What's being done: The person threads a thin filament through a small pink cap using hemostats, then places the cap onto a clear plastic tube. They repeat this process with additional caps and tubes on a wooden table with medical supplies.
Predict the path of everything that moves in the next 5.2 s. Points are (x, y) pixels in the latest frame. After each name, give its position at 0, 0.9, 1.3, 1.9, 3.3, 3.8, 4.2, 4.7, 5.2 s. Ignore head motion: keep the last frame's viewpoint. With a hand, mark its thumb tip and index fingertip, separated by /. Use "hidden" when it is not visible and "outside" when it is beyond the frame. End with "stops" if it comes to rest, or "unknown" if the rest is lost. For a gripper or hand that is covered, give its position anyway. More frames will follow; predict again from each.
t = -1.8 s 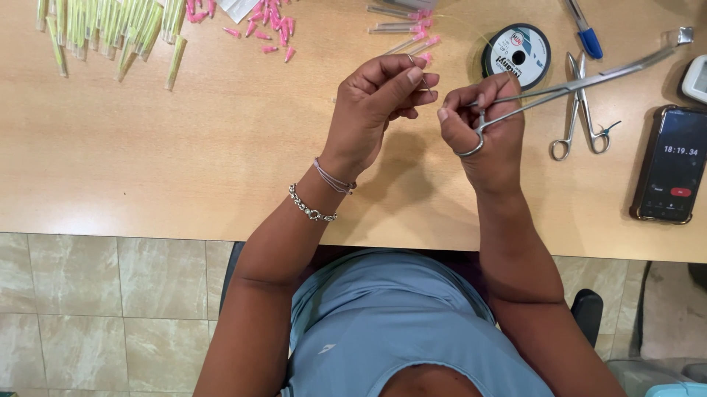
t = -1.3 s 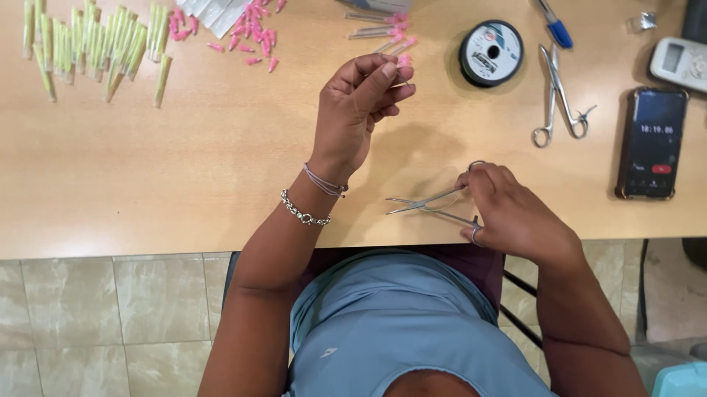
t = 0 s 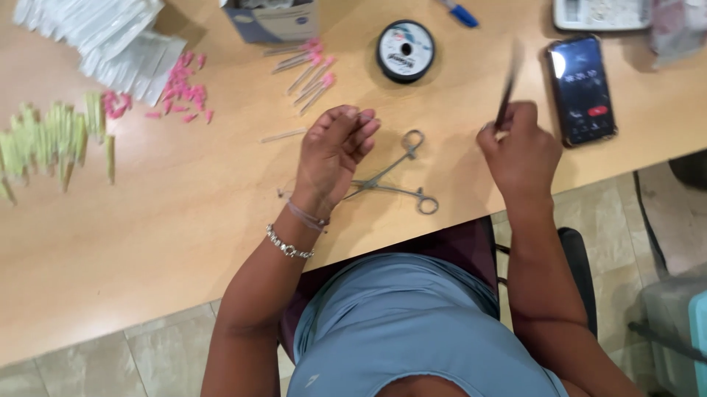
long curved steel hemostat: (381, 184) (381, 184) (381, 184) (381, 184) (474, 125) (433, 98) (387, 40) (392, 40) (400, 39)
steel scissors with a teal tie: (507, 97) (384, 160) (416, 162) (480, 98) stops
thin metal needle with yellowish filament: (359, 112) (364, 116) (357, 115) (321, 101) (278, 93) (316, 114) (339, 117) (345, 127) (344, 120)
left hand: (352, 110)/(353, 110) (353, 114)/(358, 113) (345, 109)/(348, 109) (317, 101)/(322, 102) (264, 88)/(264, 80) (306, 105)/(316, 96) (335, 118)/(338, 117) (341, 123)/(346, 121) (342, 123)/(345, 119)
right hand: (492, 126)/(509, 117) (361, 200)/(393, 191) (385, 188)/(411, 179) (455, 145)/(459, 123) (478, 177)/(505, 115) (391, 116)/(418, 100) (340, 99)/(361, 90) (343, 103)/(365, 88) (344, 101)/(368, 86)

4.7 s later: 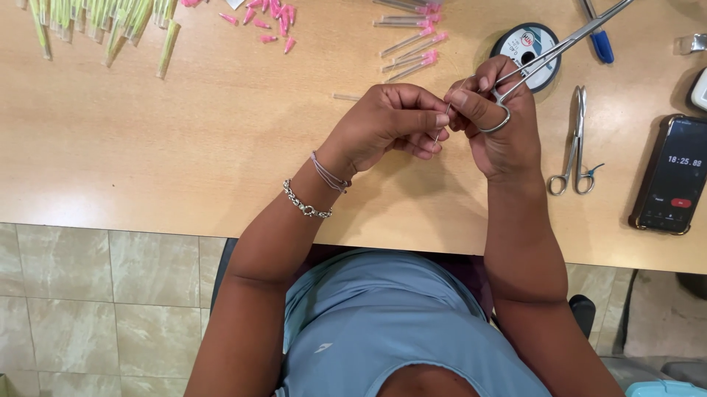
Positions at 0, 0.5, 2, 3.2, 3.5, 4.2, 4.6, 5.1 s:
long curved steel hemostat: (555, 53) (563, 56) (570, 57) (480, 116) (443, 107) (439, 106) (434, 105) (430, 98)
thin metal needle with yellowish filament: (443, 124) (445, 116) (452, 108) (419, 66) (416, 60) (435, 86) (430, 82) (424, 77)
left hand: (445, 120)/(448, 118) (445, 120)/(447, 116) (447, 121)/(450, 117) (413, 72)/(422, 62) (411, 71)/(420, 63) (427, 92)/(434, 81) (420, 87)/(430, 78) (414, 85)/(425, 76)
right hand: (452, 97)/(484, 90) (454, 95)/(488, 89) (464, 86)/(497, 85) (459, 216)/(451, 167) (454, 183)/(421, 157) (487, 182)/(414, 165) (471, 173)/(417, 163) (436, 161)/(434, 172)

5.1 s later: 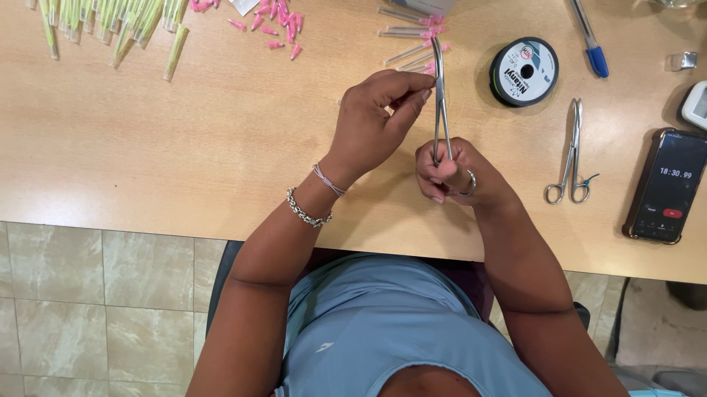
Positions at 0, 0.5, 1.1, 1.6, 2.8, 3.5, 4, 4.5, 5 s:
left hand: (423, 94)/(433, 86) (429, 91)/(434, 81) (429, 90)/(435, 76) (434, 102)/(442, 87) (427, 96)/(435, 82) (436, 97)/(437, 87) (438, 103)/(441, 87) (430, 101)/(438, 88) (425, 97)/(433, 85)
right hand: (444, 169)/(440, 180) (469, 169)/(427, 171) (477, 175)/(418, 170) (489, 179)/(419, 175) (466, 158)/(433, 177) (495, 164)/(424, 173) (494, 170)/(415, 174) (483, 165)/(417, 173) (456, 161)/(429, 176)

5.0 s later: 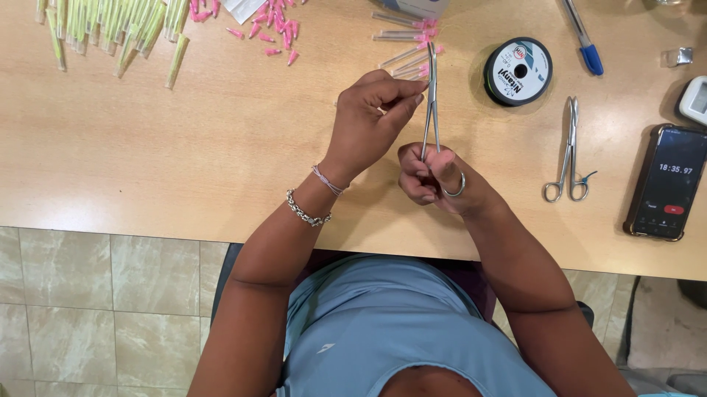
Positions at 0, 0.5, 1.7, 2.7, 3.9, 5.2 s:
long curved steel hemostat: (432, 112) (444, 130) (436, 127) stops
thin metal needle with yellowish filament: (426, 90) (404, 64) (410, 84) stops
left hand: (417, 97)/(425, 85) (397, 76)/(403, 62) (407, 102)/(414, 101) stops
right hand: (447, 158)/(423, 175) (428, 194)/(441, 174) (418, 183)/(446, 182) stops

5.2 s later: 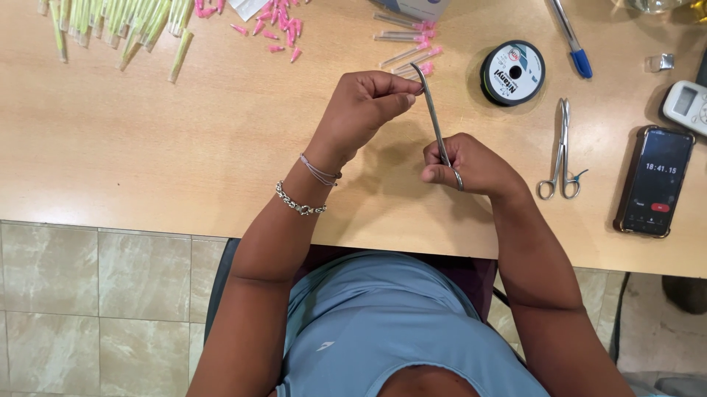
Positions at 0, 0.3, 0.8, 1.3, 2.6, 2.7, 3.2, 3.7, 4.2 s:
long curved steel hemostat: (435, 124) (434, 123) (434, 124) (434, 127) (434, 179) stops
thin metal needle with yellowish filament: (415, 78) (414, 79) (413, 79) (415, 80) (440, 110) (446, 107) (440, 105) (444, 102) (446, 120)
left hand: (412, 98)/(420, 91) (413, 97)/(419, 93) (412, 97)/(418, 94) (414, 98)/(419, 95) (442, 115)/(443, 113) (439, 115)/(440, 115) (433, 111)/(436, 110) (438, 102)/(444, 91) (441, 126)/(458, 98)
right hand: (418, 175)/(449, 175) (413, 174)/(450, 174) (416, 178)/(450, 173) (414, 179)/(439, 178) (471, 100)/(459, 96) (465, 90)/(457, 97) (449, 90)/(453, 90) (458, 91)/(452, 96) (468, 96)/(461, 99)

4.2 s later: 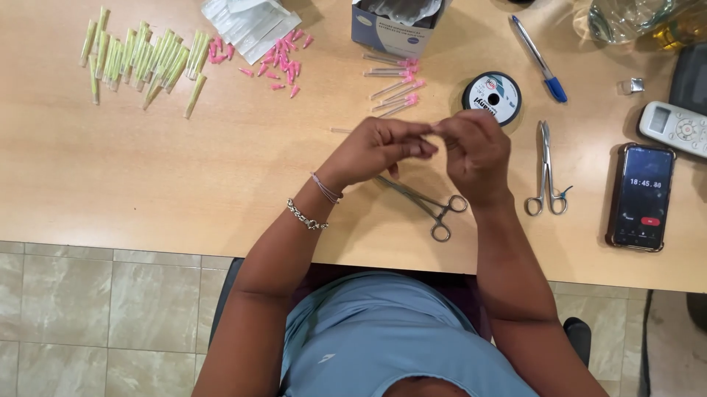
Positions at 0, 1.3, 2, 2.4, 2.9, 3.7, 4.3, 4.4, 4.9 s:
thin metal needle with yellowish filament: (424, 146) (428, 156) (431, 153) (423, 141) (418, 118) (412, 118) (422, 161) (422, 164) (416, 144)
left hand: (420, 151)/(435, 127) (422, 164)/(441, 143) (427, 163)/(441, 143) (420, 151)/(432, 130) (416, 124)/(421, 113) (413, 124)/(415, 105) (417, 169)/(416, 141) (415, 173)/(415, 143) (408, 149)/(413, 118)
right hand: (441, 124)/(436, 127) (447, 119)/(444, 122) (451, 119)/(448, 122) (451, 119)/(453, 123) (429, 123)/(428, 130) (420, 137)/(416, 123) (418, 173)/(417, 120) (414, 177)/(410, 137) (418, 140)/(421, 138)

